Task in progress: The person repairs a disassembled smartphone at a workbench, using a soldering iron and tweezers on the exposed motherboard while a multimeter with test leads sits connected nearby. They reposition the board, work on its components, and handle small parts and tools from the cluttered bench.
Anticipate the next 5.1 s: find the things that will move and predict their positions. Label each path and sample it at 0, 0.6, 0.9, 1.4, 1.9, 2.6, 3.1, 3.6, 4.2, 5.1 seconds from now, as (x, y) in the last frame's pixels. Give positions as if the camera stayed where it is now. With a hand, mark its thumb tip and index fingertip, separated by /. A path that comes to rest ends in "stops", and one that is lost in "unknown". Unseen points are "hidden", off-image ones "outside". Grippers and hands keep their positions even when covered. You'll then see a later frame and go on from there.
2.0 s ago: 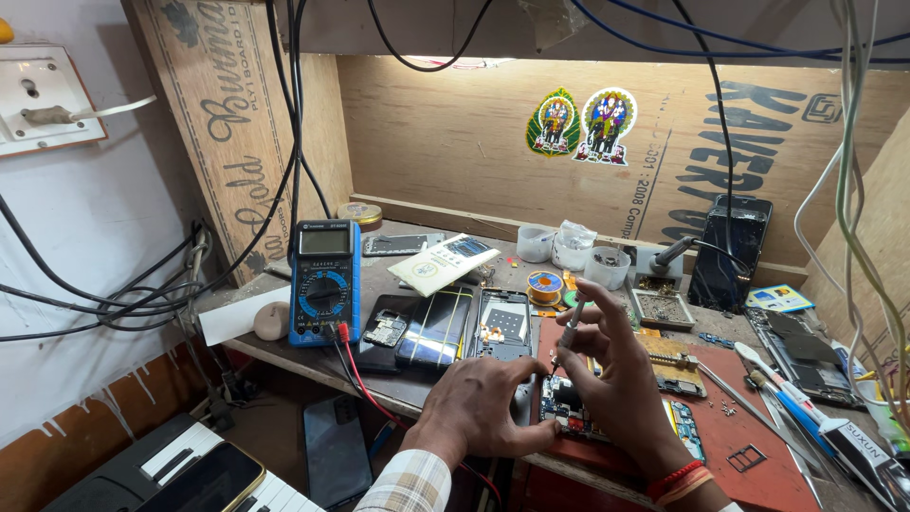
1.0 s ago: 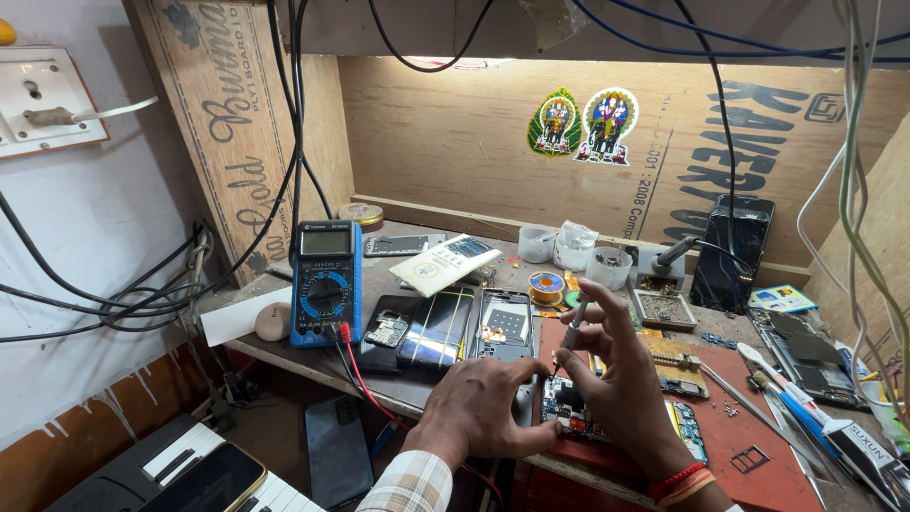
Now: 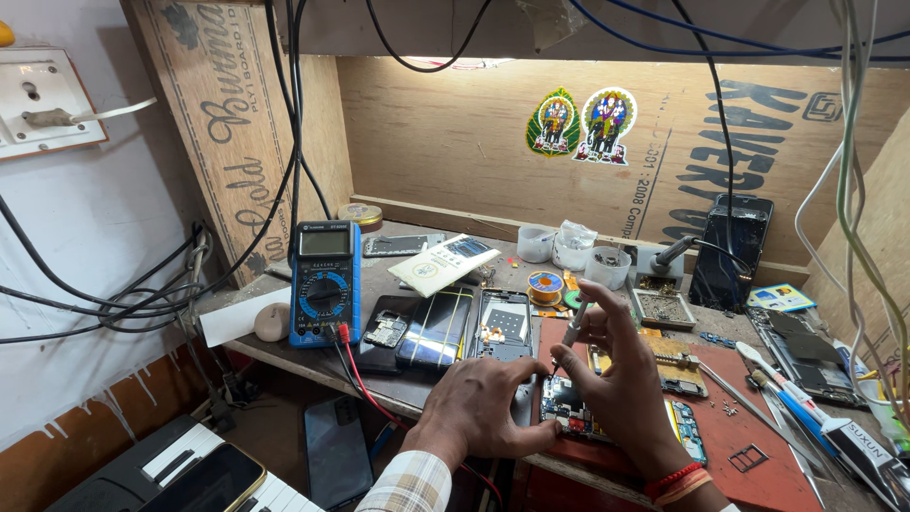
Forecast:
silver precision screwdriver: (570, 333) (583, 342) (577, 335) (620, 341) (636, 341) (690, 423) (669, 444) (677, 434) (678, 436) (670, 434)
left hand: (554, 437)/(542, 389) (567, 437)/(553, 389) (559, 407)/(557, 376) (582, 396)/(586, 383) (576, 400)/(572, 390) (524, 427)/(519, 418) (503, 425)/(490, 415) (546, 416)/(527, 409) (624, 434)/(630, 439) (702, 434)/(702, 431)
right hand: (559, 353)/(584, 287) (582, 363)/(598, 288) (584, 358)/(606, 293) (614, 354)/(640, 289) (627, 352)/(667, 290) (677, 436)/(730, 408) (656, 454)/(702, 432) (665, 442)/(715, 420) (664, 446)/(715, 419) (661, 443)/(700, 416)

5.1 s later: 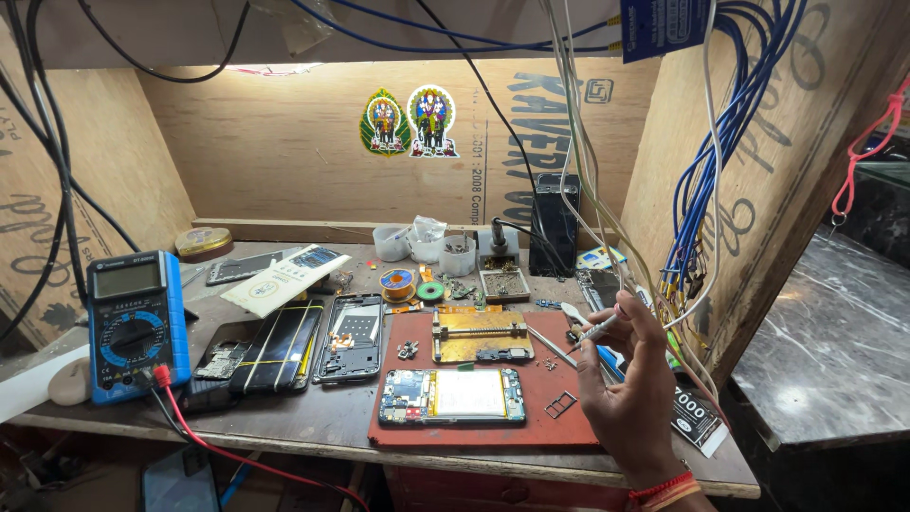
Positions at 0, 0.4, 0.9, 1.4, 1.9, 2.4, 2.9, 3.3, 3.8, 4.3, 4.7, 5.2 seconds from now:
silver precision screwdriver: (596, 330) (598, 327) (598, 330) (600, 330) (601, 326) (580, 342) (574, 351) (566, 358) (560, 373) stops
left hand: (632, 321)/(631, 322) (649, 339)/(639, 334) (640, 357)/(647, 353) (568, 367)/(586, 368) (409, 359)/(386, 348) (418, 429)/(397, 363) (408, 430)/(401, 365) (407, 433)/(400, 365) (413, 437)/(400, 374) (405, 433)/(395, 369) stops
right hand: (588, 347)/(626, 295) (587, 343)/(626, 292) (587, 344)/(628, 289) (589, 342)/(629, 290) (583, 336)/(636, 283) (574, 348)/(608, 292) (565, 361)/(600, 305) (559, 369)/(587, 317) (552, 387)/(576, 334) (547, 397)/(571, 329) (545, 386)/(571, 313) (545, 386)/(575, 317)

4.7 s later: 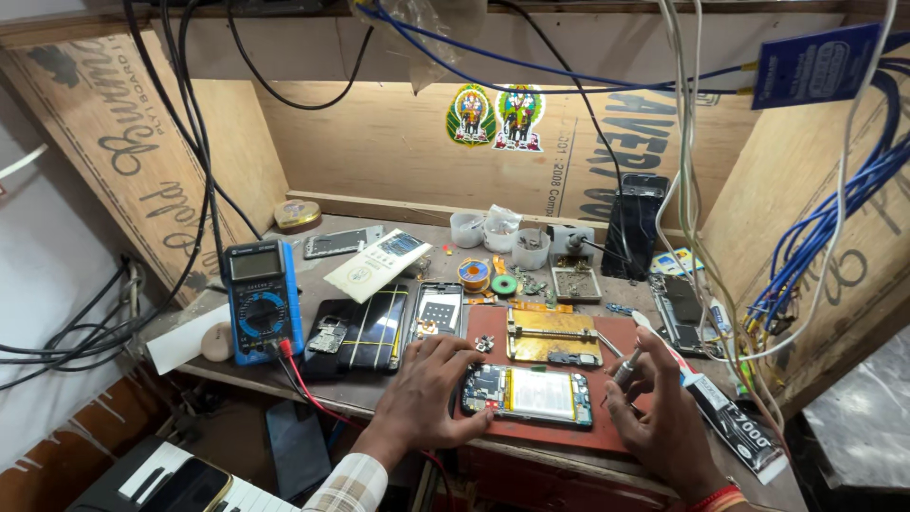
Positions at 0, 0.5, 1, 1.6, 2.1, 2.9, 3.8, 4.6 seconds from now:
silver precision screwdriver: (623, 374) (624, 375) (626, 374) (627, 372) (630, 371) (631, 372) (634, 369) (657, 362)
left hand: (484, 417)/(477, 358) (483, 420)/(479, 362) (481, 417)/(470, 335) (482, 416)/(470, 341) (482, 414)/(469, 340) (479, 418)/(469, 355) stops
right hand: (611, 390)/(646, 329) (611, 389)/(649, 333) (612, 388)/(651, 330) (614, 388)/(654, 330) (617, 387)/(658, 331) (617, 385)/(657, 330) (622, 381)/(663, 332) (648, 367)/(690, 326)

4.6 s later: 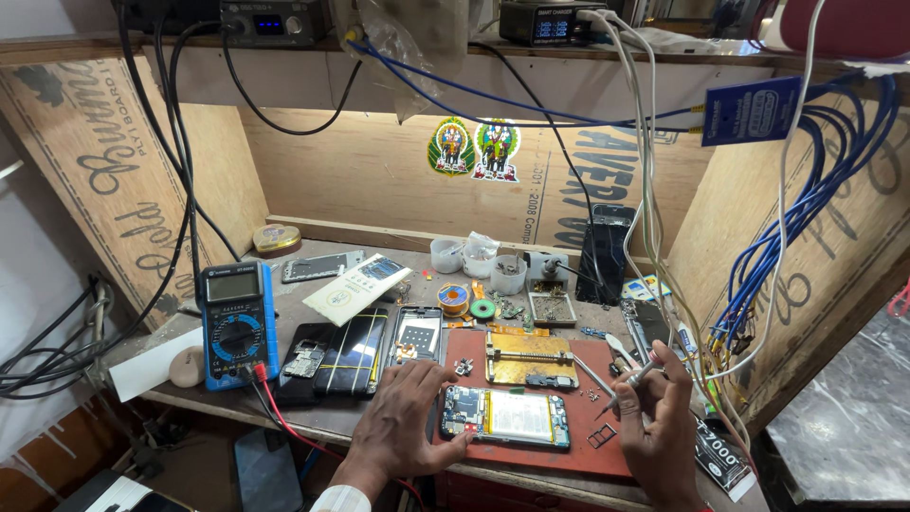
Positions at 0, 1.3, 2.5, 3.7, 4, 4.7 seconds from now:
left hand: (461, 439)/(448, 382) (461, 436)/(449, 382) (461, 439)/(451, 375) (465, 433)/(443, 400) (463, 434)/(441, 400) (463, 434)/(445, 394)

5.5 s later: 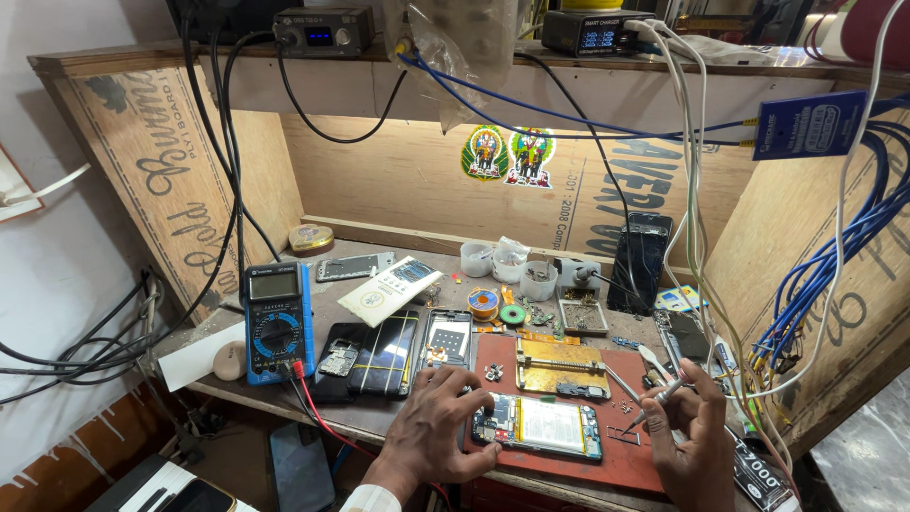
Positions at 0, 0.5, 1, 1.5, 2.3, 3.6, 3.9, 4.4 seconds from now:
silver precision screwdriver: (658, 400) (670, 391) (679, 391) (687, 392) (675, 393) (658, 382) (559, 372) (529, 384)
left hand: (493, 453)/(482, 413) (494, 452)/(483, 413) (493, 450)/(484, 411) (492, 449)/(483, 411) (493, 449)/(484, 411) (483, 434)/(474, 389) (467, 405)/(465, 405) (469, 403)/(467, 415)
right hand: (650, 403)/(687, 362) (664, 394)/(706, 356) (669, 394)/(709, 358) (675, 394)/(728, 357) (666, 395)/(713, 357) (646, 383)/(685, 344) (552, 368)/(582, 333) (529, 375)/(556, 338)

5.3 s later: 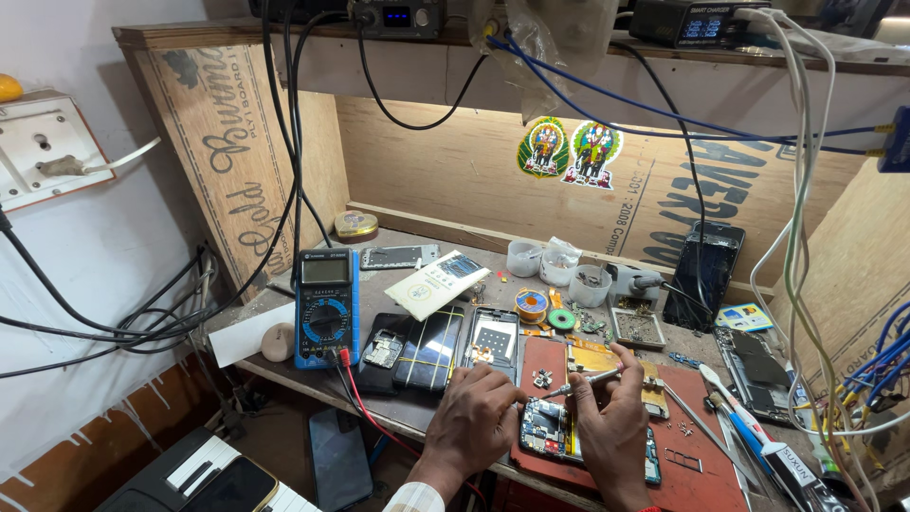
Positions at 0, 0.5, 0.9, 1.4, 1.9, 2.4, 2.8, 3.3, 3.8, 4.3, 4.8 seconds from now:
silver precision screwdriver: (577, 385) (577, 385) (579, 385) (576, 387) (588, 383) (589, 385) (579, 389) (575, 388) (573, 389) (558, 378) (554, 375)
right hand: (576, 373)/(614, 345) (575, 373)/(611, 347) (577, 373)/(614, 348) (575, 374)/(612, 349) (587, 373)/(629, 348) (589, 375)/(630, 350) (576, 382)/(612, 350) (572, 384)/(607, 350) (570, 385)/(606, 348) (555, 382)/(582, 326) (550, 380)/(568, 318)

